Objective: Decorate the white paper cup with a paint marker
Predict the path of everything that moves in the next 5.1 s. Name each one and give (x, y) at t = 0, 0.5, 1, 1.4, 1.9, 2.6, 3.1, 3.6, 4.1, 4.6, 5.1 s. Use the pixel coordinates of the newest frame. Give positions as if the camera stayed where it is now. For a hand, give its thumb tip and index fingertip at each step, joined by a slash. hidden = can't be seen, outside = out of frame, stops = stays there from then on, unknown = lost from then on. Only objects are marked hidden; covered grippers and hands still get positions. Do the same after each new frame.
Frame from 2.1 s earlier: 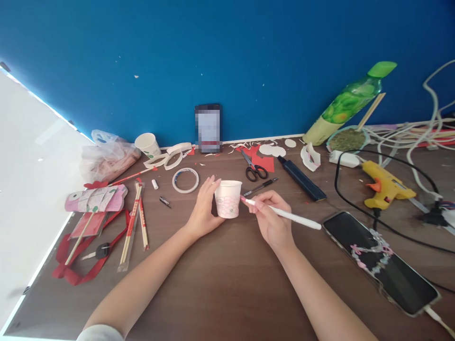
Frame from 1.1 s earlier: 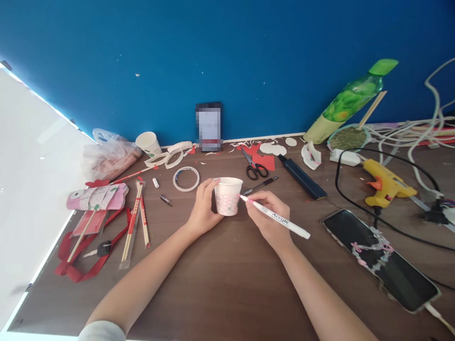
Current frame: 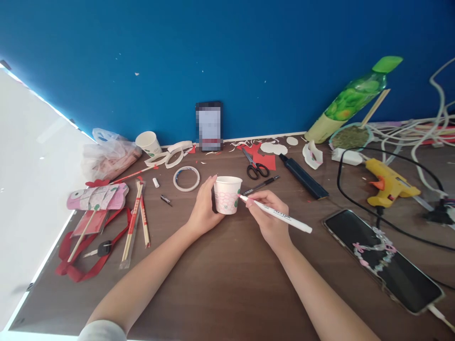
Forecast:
white acrylic paint marker: (275, 213) (279, 212) (277, 218) (271, 220) (273, 217) (284, 210) (281, 210) (278, 212) (277, 210) (279, 210) (283, 212)
right hand: (246, 199)/(249, 201) (251, 199)/(252, 201) (247, 204)/(249, 205) (242, 206)/(241, 208) (245, 202)/(246, 204) (256, 199)/(257, 203) (251, 198)/(251, 203) (248, 198)/(248, 201) (249, 196)/(248, 199) (252, 195)/(252, 203) (254, 199)/(254, 201)

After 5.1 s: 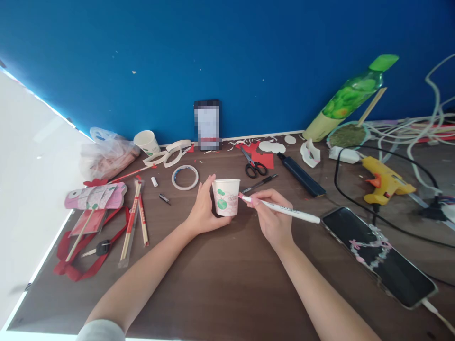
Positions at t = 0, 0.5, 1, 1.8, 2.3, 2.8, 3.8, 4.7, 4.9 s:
white acrylic paint marker: (281, 209) (273, 217) (270, 217) (272, 214) (275, 216) (281, 210) (277, 212) (281, 213) (281, 213)
right hand: (252, 197)/(253, 199) (244, 203)/(245, 205) (242, 203)/(242, 206) (245, 201)/(245, 202) (246, 200)/(249, 204) (252, 198)/(252, 202) (249, 198)/(247, 200) (251, 197)/(251, 201) (251, 197)/(251, 202)

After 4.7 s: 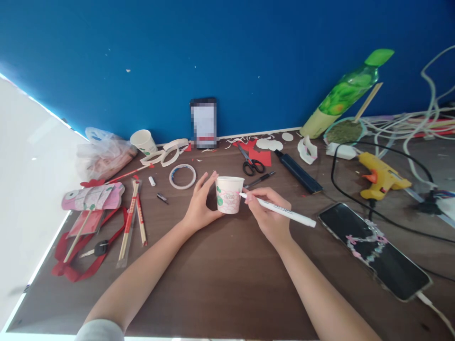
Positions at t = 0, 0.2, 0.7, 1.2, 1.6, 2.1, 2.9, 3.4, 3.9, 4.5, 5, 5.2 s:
white acrylic paint marker: (277, 209) (278, 209) (284, 206) (280, 210) (279, 210) (280, 209) (287, 206) (276, 212) (275, 212) (275, 211) (278, 210) (279, 212)

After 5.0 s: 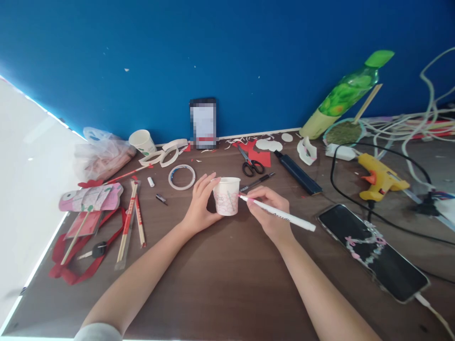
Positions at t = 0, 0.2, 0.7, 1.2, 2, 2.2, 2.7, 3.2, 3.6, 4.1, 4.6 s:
right hand: (246, 199)/(250, 202) (245, 199)/(248, 202) (240, 200)/(243, 203) (246, 201)/(247, 203) (240, 204)/(241, 206) (241, 202)/(242, 205) (242, 202)/(244, 204) (245, 200)/(248, 204) (248, 197)/(249, 199) stops

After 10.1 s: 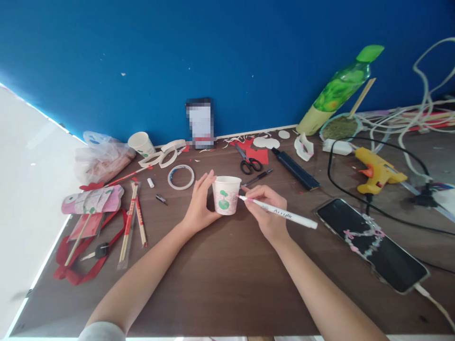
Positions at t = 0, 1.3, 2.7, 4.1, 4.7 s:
white acrylic paint marker: (277, 211) (270, 213) (276, 210) (269, 212) (269, 216)
right hand: (244, 197)/(249, 202) (240, 199)/(242, 201) (243, 201)/(247, 203) (240, 199)/(242, 199) (238, 201)/(240, 202)

